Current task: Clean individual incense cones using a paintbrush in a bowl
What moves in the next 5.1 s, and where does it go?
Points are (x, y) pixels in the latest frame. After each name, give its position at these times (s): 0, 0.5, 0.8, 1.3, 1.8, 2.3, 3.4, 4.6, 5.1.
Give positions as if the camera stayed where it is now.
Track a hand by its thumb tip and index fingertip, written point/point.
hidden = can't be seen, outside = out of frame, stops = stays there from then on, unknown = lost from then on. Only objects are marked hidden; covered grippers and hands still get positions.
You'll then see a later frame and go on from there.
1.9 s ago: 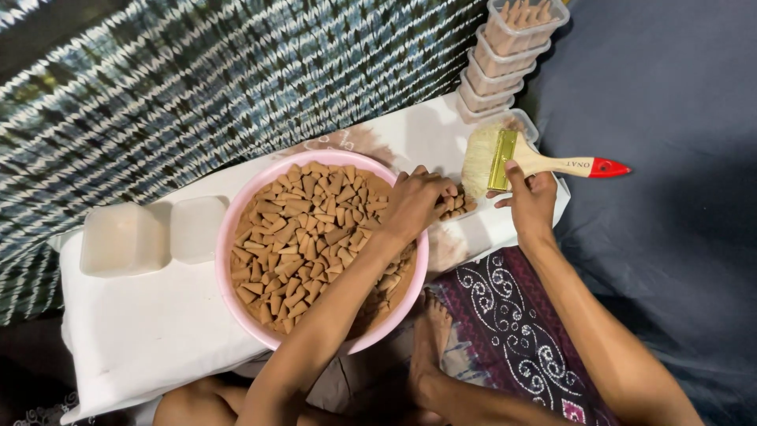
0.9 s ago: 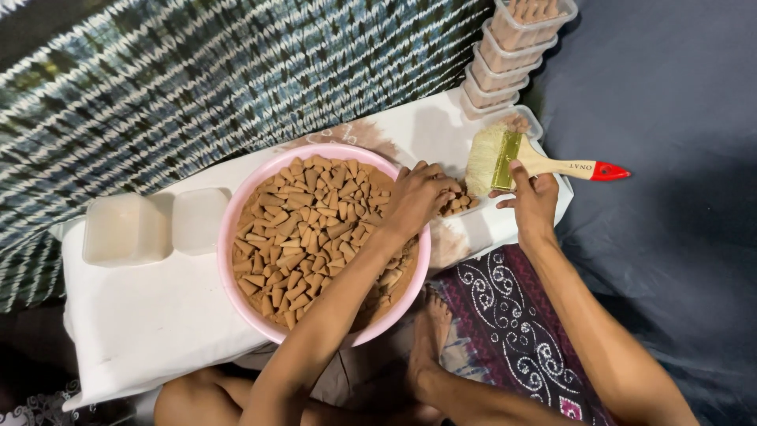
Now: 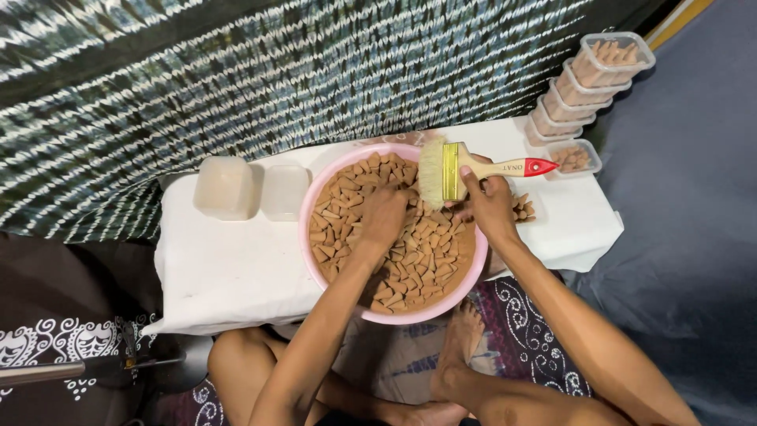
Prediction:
wide paintbrush with red-tipped wooden handle: (471, 170) (455, 177) (447, 181) (443, 181) (442, 190) (452, 183) (446, 190) (446, 193) (446, 186)
left hand: (412, 208)/(417, 199) (397, 200)/(397, 189) (400, 210)/(396, 196) (393, 207)/(389, 192) (384, 200)/(384, 187) (389, 205)/(391, 191) stops
right hand: (471, 180)/(477, 168) (441, 181)/(453, 162) (437, 183)/(449, 164) (434, 189)/(444, 168) (430, 195)/(445, 172) (445, 196)/(457, 182) (431, 197)/(442, 183) (431, 197)/(438, 180) (431, 191)/(437, 173)

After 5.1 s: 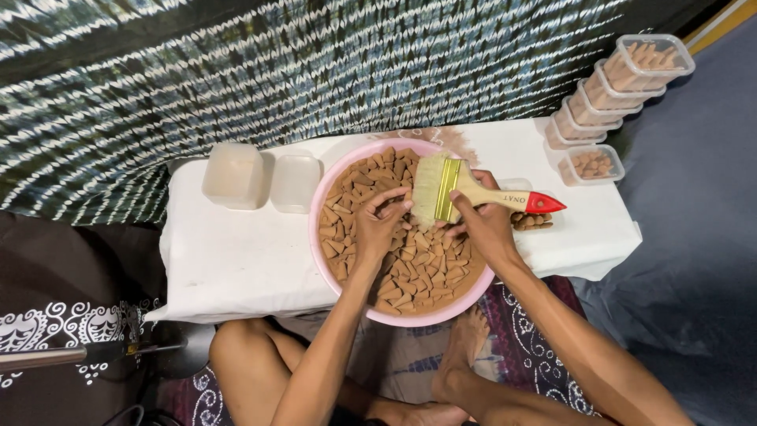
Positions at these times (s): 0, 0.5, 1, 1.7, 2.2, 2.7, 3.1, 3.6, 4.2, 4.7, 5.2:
wide paintbrush with red-tipped wooden handle: (468, 192) (469, 191) (443, 219) (469, 167) (448, 178) (458, 176) (448, 178) (462, 166) (453, 172) (458, 169) (443, 181)
brown incense cone: (409, 196) (407, 195) (394, 197) (409, 175) (393, 185) (398, 184) (393, 182) (402, 178) (396, 176) (399, 176) (389, 174)
left hand: (409, 205)/(406, 189) (406, 199)/(408, 186) (397, 201)/(398, 184) (411, 182)/(407, 167) (398, 190)/(394, 176) (395, 186)/(396, 174) (396, 188)/(391, 174) (403, 182)/(404, 169) (400, 183)/(393, 166) (397, 181)/(395, 168) (392, 180)/(388, 166)
right hand: (453, 196)/(460, 178) (454, 195)/(460, 176) (435, 225)/(432, 201) (456, 175)/(460, 176) (432, 187)/(440, 180) (448, 184)/(452, 180) (430, 185)/(437, 176) (448, 171)/(449, 170) (436, 176)/(443, 174) (445, 168)/(447, 169) (431, 182)/(434, 176)

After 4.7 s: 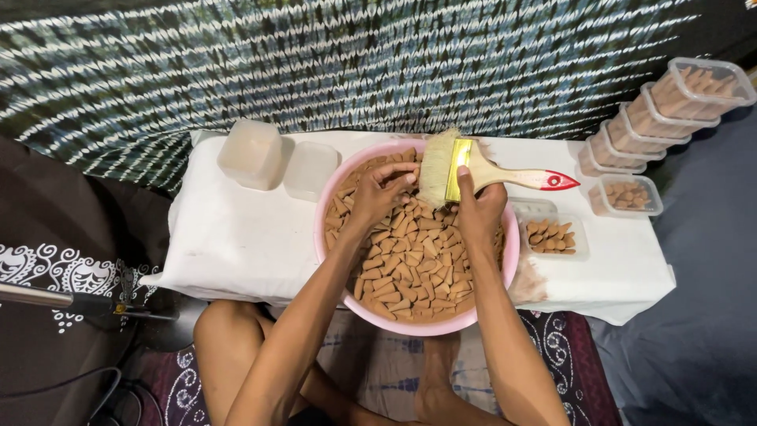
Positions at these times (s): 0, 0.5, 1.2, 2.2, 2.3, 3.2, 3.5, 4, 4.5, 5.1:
wide paintbrush with red-tipped wooden handle: (479, 173) (462, 181) (466, 183) (458, 187) (468, 184) (478, 180) (478, 179) (488, 179) (469, 185) (477, 181)
brown incense cone: (416, 173) (406, 170) (411, 178) (400, 162) (409, 171) (417, 171) (417, 174) (421, 175) (408, 168) (417, 170)
left hand: (413, 177)/(414, 165) (409, 176)/(407, 162) (417, 190)/(409, 174) (399, 162)/(399, 157) (410, 174)/(407, 165) (415, 179)/(415, 161) (418, 180)/(415, 161) (414, 178)/(417, 167) (402, 171)/(407, 163) (413, 174)/(412, 160)
right hand: (466, 169)/(468, 172) (448, 181)/(452, 176) (447, 178)/(457, 175) (442, 186)/(445, 181) (450, 183)/(454, 179) (459, 189)/(465, 181) (459, 186)/(465, 182) (471, 179)/(480, 172) (452, 188)/(456, 186) (458, 183)/(464, 177)

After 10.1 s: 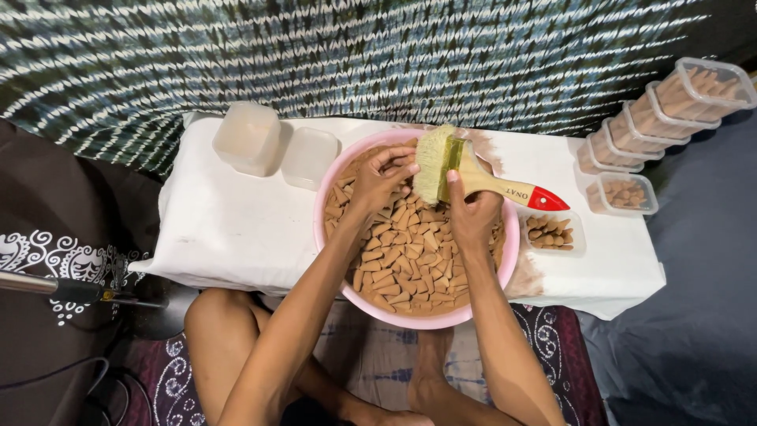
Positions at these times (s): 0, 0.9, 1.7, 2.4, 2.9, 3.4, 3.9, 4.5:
left hand: (418, 167)/(413, 148) (418, 168)/(417, 150) (417, 165)/(417, 149) (416, 168)/(411, 145) (424, 174)/(424, 159) (418, 169)/(420, 156) (413, 164)/(413, 149) (412, 162)/(413, 149)
right hand: (455, 174)/(461, 166) (461, 171)/(469, 162) (457, 175)/(460, 175) (463, 172)/(467, 174) (467, 171)/(464, 177) (471, 169)/(473, 166) (464, 185)/(469, 181) (454, 181)/(460, 180)

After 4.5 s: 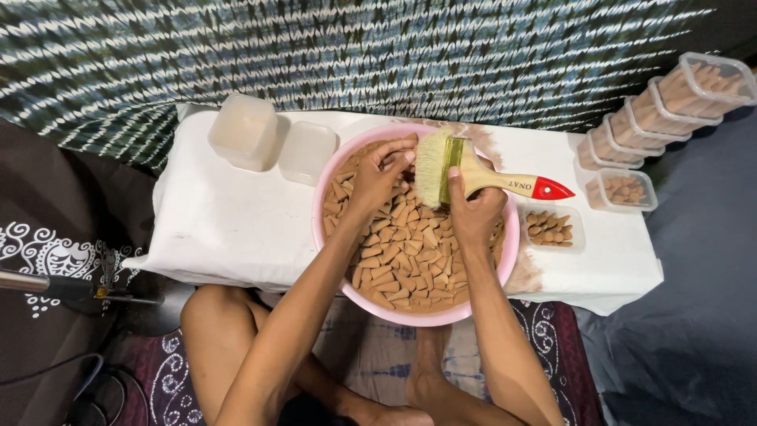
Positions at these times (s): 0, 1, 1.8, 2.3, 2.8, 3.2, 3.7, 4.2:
wide paintbrush with red-tipped wooden handle: (473, 173) (474, 173) (487, 172) (486, 171) (478, 173) (476, 173) (472, 173) (497, 170)
brown incense cone: (413, 151) (414, 155) (425, 163) (426, 165) (416, 156) (415, 155) (411, 151) (427, 174)
left hand: (411, 158)/(412, 145) (412, 160)/(414, 150) (420, 166)/(425, 154) (425, 166)/(424, 153) (412, 156)/(414, 146) (409, 154)/(412, 149) (405, 157)/(406, 148) (433, 180)/(425, 163)
right hand: (454, 178)/(460, 177) (456, 170)/(458, 174) (471, 167)/(478, 163) (472, 160)/(476, 158) (462, 181)/(466, 175) (457, 168)/(469, 158) (451, 166)/(466, 155) (485, 163)/(498, 150)

